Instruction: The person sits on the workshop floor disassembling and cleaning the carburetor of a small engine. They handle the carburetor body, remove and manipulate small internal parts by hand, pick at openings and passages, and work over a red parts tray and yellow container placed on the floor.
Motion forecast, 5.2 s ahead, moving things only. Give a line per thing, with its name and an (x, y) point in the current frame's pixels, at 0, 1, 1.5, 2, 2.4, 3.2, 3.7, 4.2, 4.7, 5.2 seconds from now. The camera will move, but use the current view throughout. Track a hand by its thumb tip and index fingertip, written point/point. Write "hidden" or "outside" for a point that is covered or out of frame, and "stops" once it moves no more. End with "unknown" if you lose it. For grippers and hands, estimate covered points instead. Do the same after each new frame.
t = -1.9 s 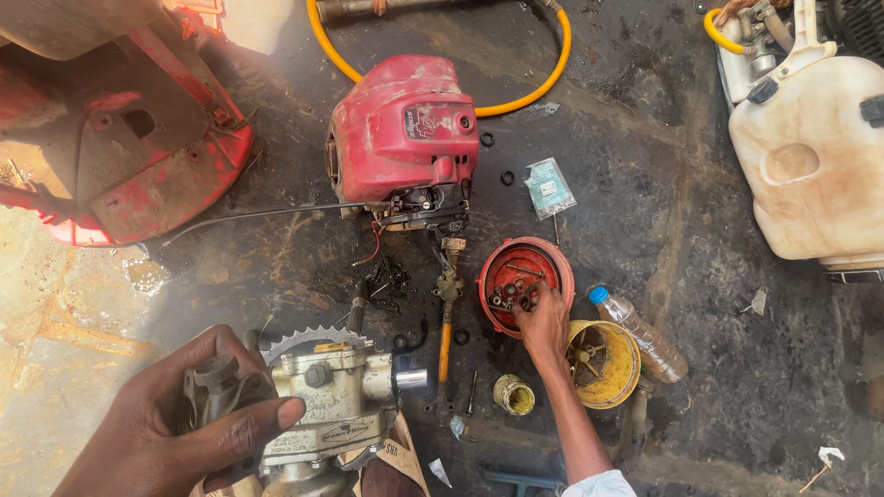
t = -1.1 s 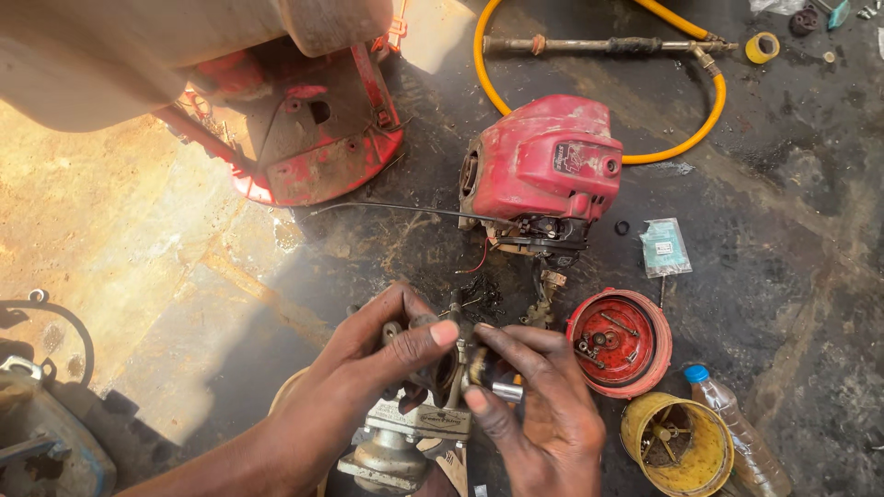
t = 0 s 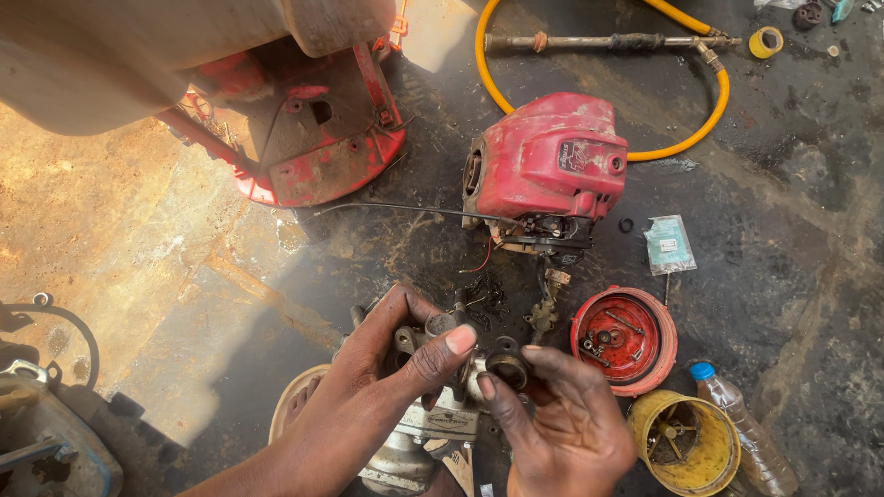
grey metal carburetor body: (431, 353) (463, 336) (498, 396) (507, 404) (517, 330) (575, 402) (428, 419) (400, 430) (402, 432) (417, 442)
small brass flange ring: (506, 366) (492, 325) (530, 363) (538, 369) hidden hidden (458, 410) (432, 433) (435, 432) (450, 446)
left hand: (459, 336)/(443, 335) (435, 320)/(471, 289) (483, 477)/(520, 326) (465, 467)/(502, 335) (579, 333)/(547, 294) (557, 294)/(600, 383) (409, 331)/(452, 383) (383, 334)/(427, 401) (385, 332)/(432, 405) (402, 342)/(446, 420)
right hand: (490, 382)/(527, 347) (416, 382)/(503, 316) (512, 414)/(545, 346) (497, 423)/(545, 348) (483, 368)/(568, 299) (599, 331)/(604, 309) (631, 404)/(634, 388) (602, 483)/(593, 442) (587, 479)/(596, 454) (583, 469)/(602, 449)

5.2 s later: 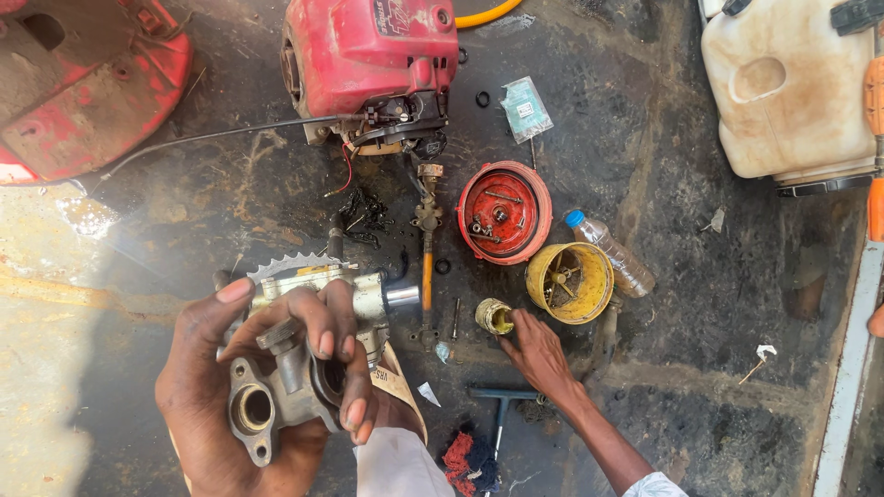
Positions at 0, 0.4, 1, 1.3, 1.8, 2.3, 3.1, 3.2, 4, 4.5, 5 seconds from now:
grey metal carburetor body: (285, 392) (315, 423) hidden hidden outside outside outside outside outside outside outside
small brass flange ring: (327, 380) (359, 421) hidden hidden hidden hidden hidden hidden hidden hidden hidden
left hand: (225, 290)/(314, 355) (268, 303)/(339, 402) unknown

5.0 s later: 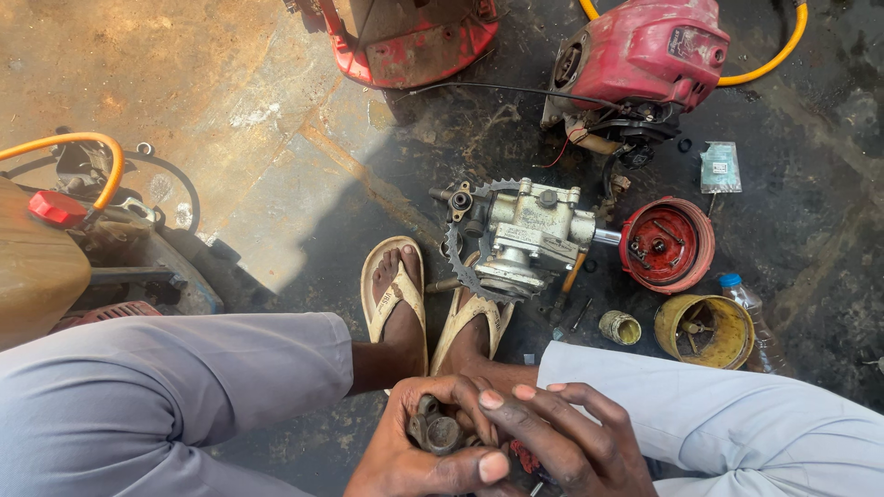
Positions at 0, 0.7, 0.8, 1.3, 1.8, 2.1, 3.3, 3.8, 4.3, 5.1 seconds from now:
grey metal carburetor body: (439, 431) (391, 451) (395, 450) (419, 456) (402, 411) (411, 408) hidden hidden hidden (481, 483)
left hand: (490, 457)/(483, 445) (466, 452)/(432, 423) (470, 467)/(436, 430) (485, 456)/(461, 421) (443, 409)/(440, 402) (451, 400)/(447, 406) unknown
right hand: (488, 467)/(509, 418) (587, 427)/(471, 402) (570, 455)/(459, 440) (550, 451)/(428, 442) (470, 466)/(448, 437) (482, 477)/(455, 447) (637, 340)/(638, 313) (633, 338)/(646, 312) (822, 343)/(817, 318) outside/(550, 440)

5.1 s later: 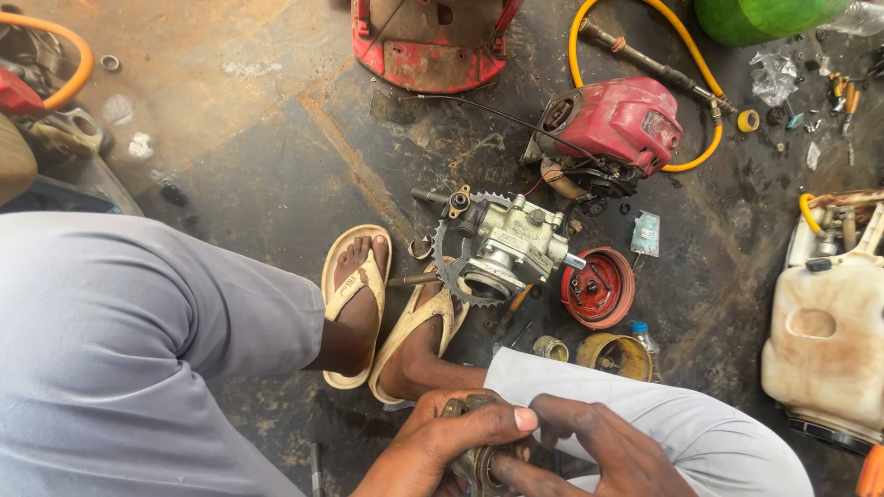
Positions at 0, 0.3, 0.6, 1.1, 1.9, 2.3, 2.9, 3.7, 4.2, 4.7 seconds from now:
grey metal carburetor body: (477, 439) (477, 443) (484, 448) (485, 444) (460, 422) (435, 394) (438, 408) (476, 441) (462, 446) (464, 455)
left hand: (515, 419)/(509, 445) (521, 428)/(526, 448) (527, 443)/(524, 459) (524, 442)/(528, 449) (519, 428)/(496, 421) (493, 393)/(474, 392) (497, 403)/(471, 393) (493, 429)/(488, 439) (520, 457)/(496, 432) (520, 445)/(494, 423)
right hand: (517, 478)/(529, 414) (554, 479)/(510, 468) outside/(550, 418) (538, 490)/(501, 464) (490, 460)/(514, 393) (512, 476)/(523, 436) (507, 428)/(487, 402) (537, 493)/(543, 438) (459, 468)/(465, 411) (555, 486)/(460, 451)

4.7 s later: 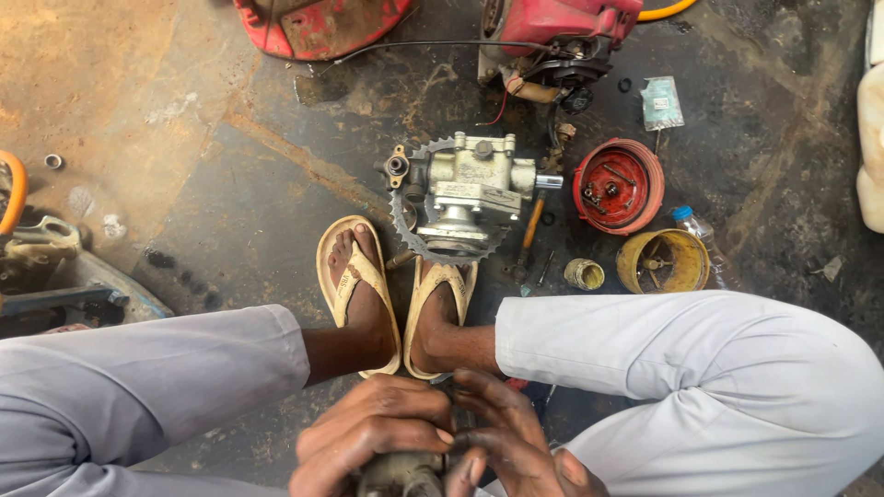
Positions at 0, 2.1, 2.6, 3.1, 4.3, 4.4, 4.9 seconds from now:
grey metal carburetor body: (403, 476) hidden (377, 401) (345, 446) (374, 434) (370, 431) (368, 423)
right hand: (567, 449)/(467, 432) (589, 288)/(608, 258) (650, 348)/(663, 303) (439, 468)/(431, 422) (467, 487)/(437, 456) (458, 496)/(427, 462) outside/(451, 450)

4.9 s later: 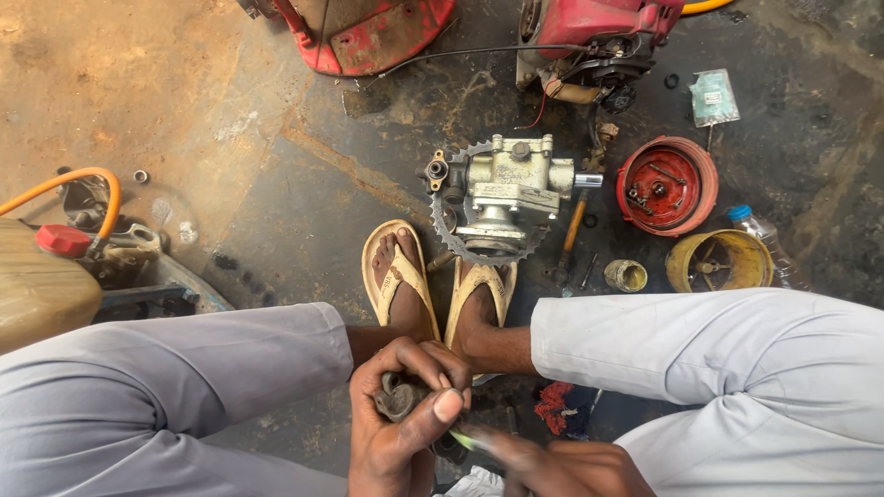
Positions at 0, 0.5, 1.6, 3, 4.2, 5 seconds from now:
grey metal carburetor body: (410, 407) (420, 401) (477, 434) (494, 457) (424, 406) (428, 438)
left hand: (449, 404)/(437, 393) (462, 396)/(449, 391) (516, 422)/(514, 430) (531, 448)/(541, 451) (471, 397)/(461, 396) (481, 461)/(467, 453)
right hand: (522, 493)/(491, 443) (545, 480)/(508, 432) (631, 421)/(555, 447) (511, 482)/(507, 413) (559, 496)/(525, 415) (542, 466)/(527, 447)

